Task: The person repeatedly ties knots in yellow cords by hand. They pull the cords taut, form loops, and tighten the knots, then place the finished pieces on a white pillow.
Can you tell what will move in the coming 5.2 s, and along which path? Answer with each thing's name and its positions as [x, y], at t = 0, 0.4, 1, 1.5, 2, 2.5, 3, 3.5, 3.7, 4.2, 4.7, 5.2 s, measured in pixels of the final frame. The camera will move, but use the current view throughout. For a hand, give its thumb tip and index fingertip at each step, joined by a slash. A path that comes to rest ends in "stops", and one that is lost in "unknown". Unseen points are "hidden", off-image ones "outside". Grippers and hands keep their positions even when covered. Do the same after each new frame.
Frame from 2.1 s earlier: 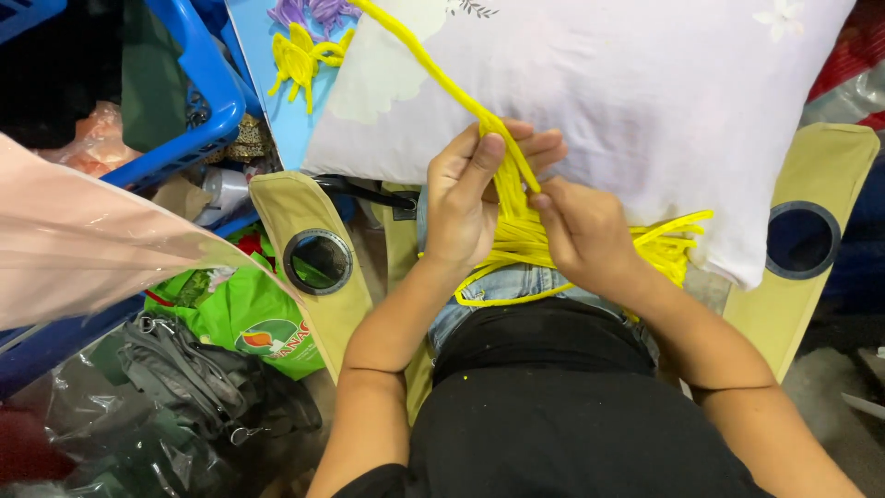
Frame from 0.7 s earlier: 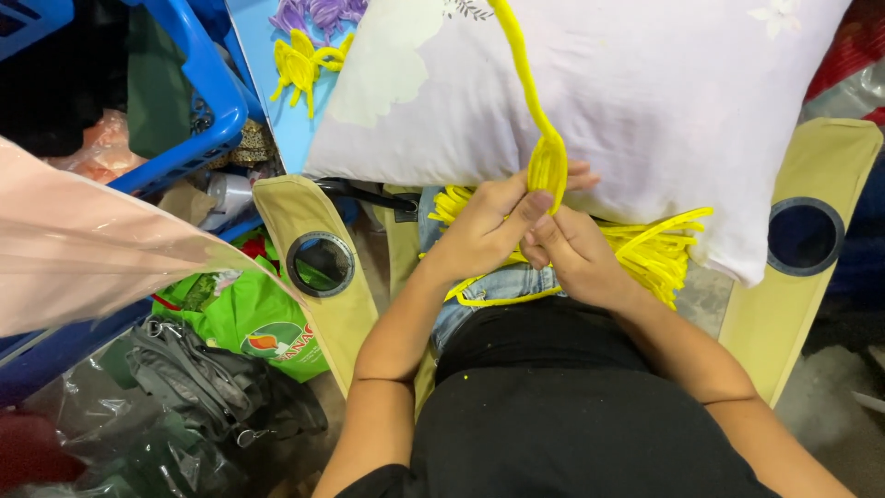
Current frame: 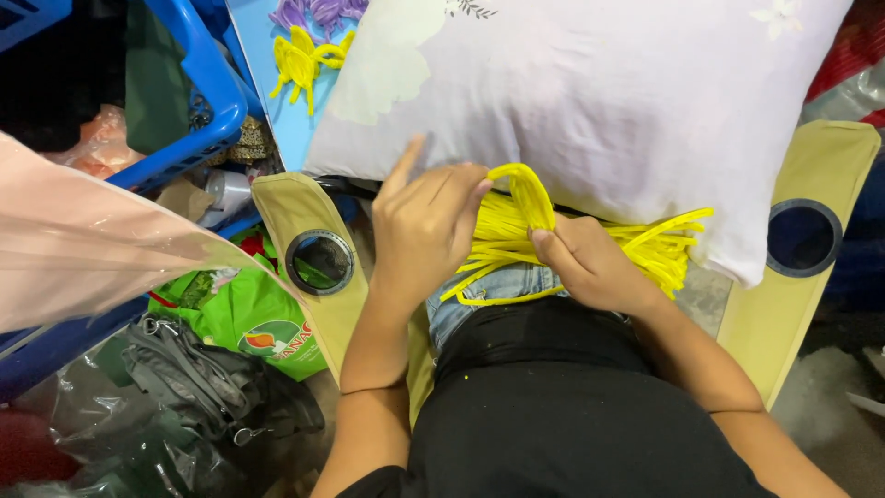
yellow pipe-cleaner petal: [531, 198] [536, 197] [545, 185] [503, 233] [477, 222] [484, 220] [523, 229] [501, 214] [510, 231] [497, 203] [532, 248] [530, 225]
left hand: [492, 182]/[487, 173] [516, 202]/[530, 212] [547, 196]/[569, 185] [561, 229]/[604, 180] [520, 200]/[505, 119] [540, 202]/[527, 111] [532, 229]/[519, 239] [501, 214]/[495, 249] [514, 230]/[509, 263] [502, 199]/[507, 230] [542, 244]/[541, 272] [533, 238]/[545, 232]
right hand: [536, 229]/[554, 262] [537, 231]/[553, 269] [537, 213]/[531, 219] [537, 253]/[585, 273] [517, 231]/[524, 199] [547, 206]/[543, 215] [558, 203]/[566, 217] [611, 189]/[623, 152] [561, 210]/[561, 190] [556, 209]/[539, 211] [570, 237]/[577, 254] [589, 223]/[574, 222]

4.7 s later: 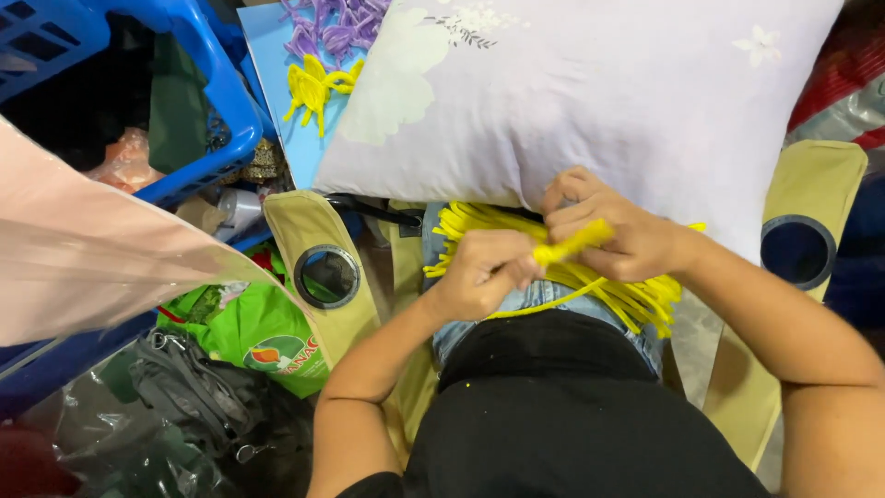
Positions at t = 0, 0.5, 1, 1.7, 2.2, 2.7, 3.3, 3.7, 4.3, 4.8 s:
yellow pipe-cleaner petal: [531, 259] [529, 237] [527, 215] [542, 246] [550, 255] [572, 244] [563, 263] stops
left hand: [540, 255]/[540, 281] [532, 250]/[544, 244] [526, 210]/[546, 233] [549, 240]/[543, 272] [554, 249]/[556, 279] [554, 258]/[556, 259] [563, 266]/[568, 294] [561, 271]/[565, 298] [546, 272]/[572, 262] [539, 270]/[547, 270]
right hand: [567, 247]/[575, 264] [586, 235]/[572, 234] [542, 212]/[554, 223] [572, 249]/[571, 267] [577, 257]/[568, 256] [585, 245]/[584, 252] [574, 266]/[627, 241] [573, 269]/[574, 256] [570, 267]/[563, 260] [567, 270]/[573, 268]

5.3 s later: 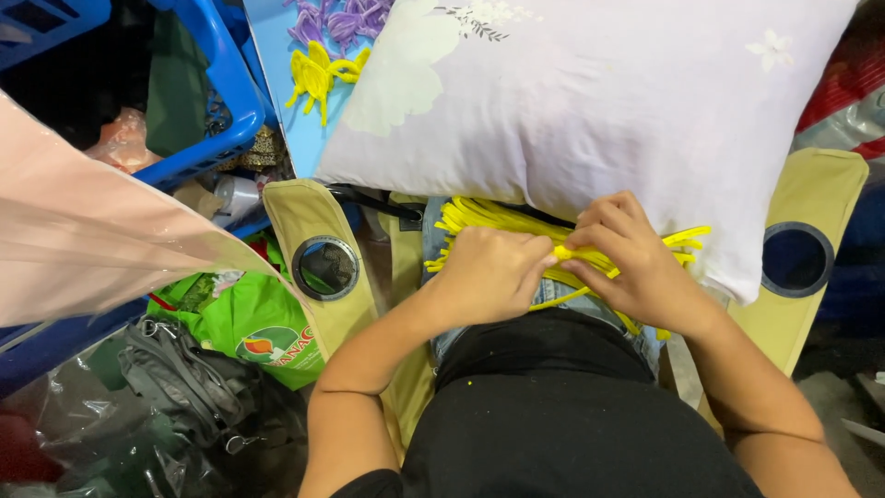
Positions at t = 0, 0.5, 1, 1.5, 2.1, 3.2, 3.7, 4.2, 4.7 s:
yellow pipe-cleaner petal: [557, 255] [554, 279] [556, 281] [565, 281] [564, 273] [542, 220] [544, 244] [527, 248] [529, 274]
left hand: [539, 259]/[542, 260] [556, 280]/[549, 306] [560, 285]/[532, 304] [554, 286]/[562, 294] [551, 278]/[550, 285] [538, 235]/[542, 209] [558, 251]/[553, 263] [536, 248]/[530, 276] [546, 281]/[530, 304]
right hand: [565, 261]/[567, 251] [578, 270]/[582, 272] [572, 281]/[581, 278] [571, 287]/[585, 293] [572, 277]/[576, 281] [558, 252]/[571, 267] [525, 261]/[528, 294] [545, 267]/[548, 240] [553, 279]/[576, 274]

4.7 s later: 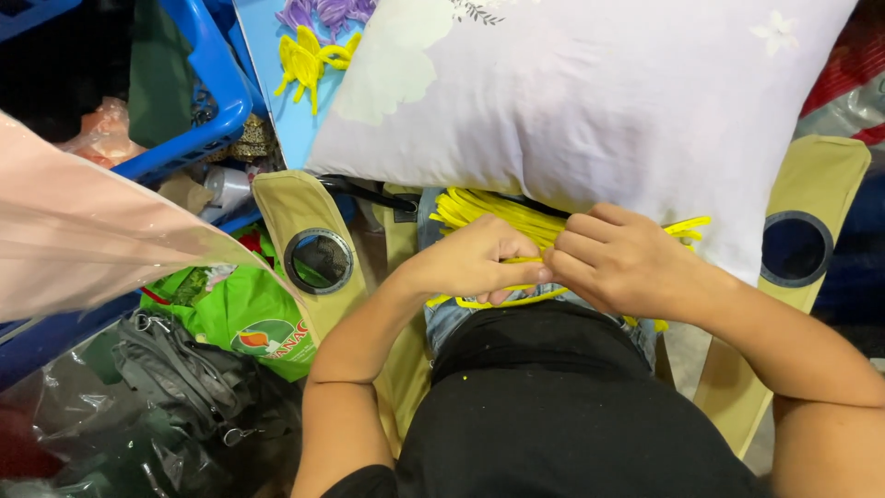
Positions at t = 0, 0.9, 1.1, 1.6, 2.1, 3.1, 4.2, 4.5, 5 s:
yellow pipe-cleaner petal: [526, 266] [545, 237] [550, 242] [553, 233] [572, 237] [577, 255] [548, 131] [495, 114] [575, 168]
left hand: [543, 273]/[526, 296] [547, 238]/[538, 265] [551, 245]/[548, 265] [555, 231]/[554, 255] [558, 259]/[556, 293] [574, 265]/[556, 290] [551, 160]/[575, 129] [485, 107]/[489, 129] [571, 197]/[564, 191]
right hand: [550, 271]/[573, 265] [563, 237]/[560, 222] [568, 232]/[562, 235] [598, 218]/[573, 234] [585, 218]/[580, 209] [588, 225]/[573, 227] [633, 123]/[615, 83] [609, 102]/[588, 112] [586, 184]/[581, 177]

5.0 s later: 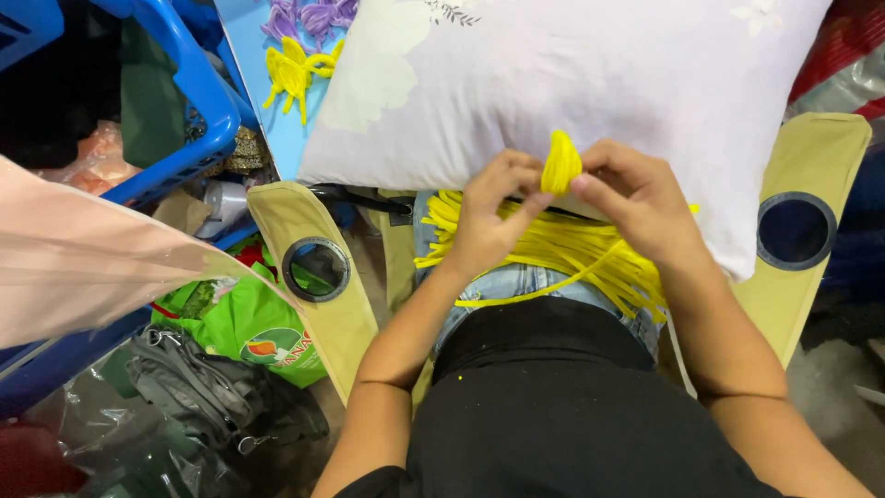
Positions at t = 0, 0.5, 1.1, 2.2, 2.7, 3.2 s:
yellow pipe-cleaner petal: [560, 165] [548, 217] [554, 229] stops
left hand: [557, 195]/[550, 189] [540, 232]/[539, 233] [542, 245]/[537, 247] [546, 252]/[541, 262] [549, 260]/[544, 265] [546, 256]/[534, 259]
right hand: [572, 181]/[567, 173] [550, 236]/[556, 239] [560, 252]/[565, 252] [556, 254]/[565, 258] [558, 265]/[566, 267] [556, 255]/[563, 252]

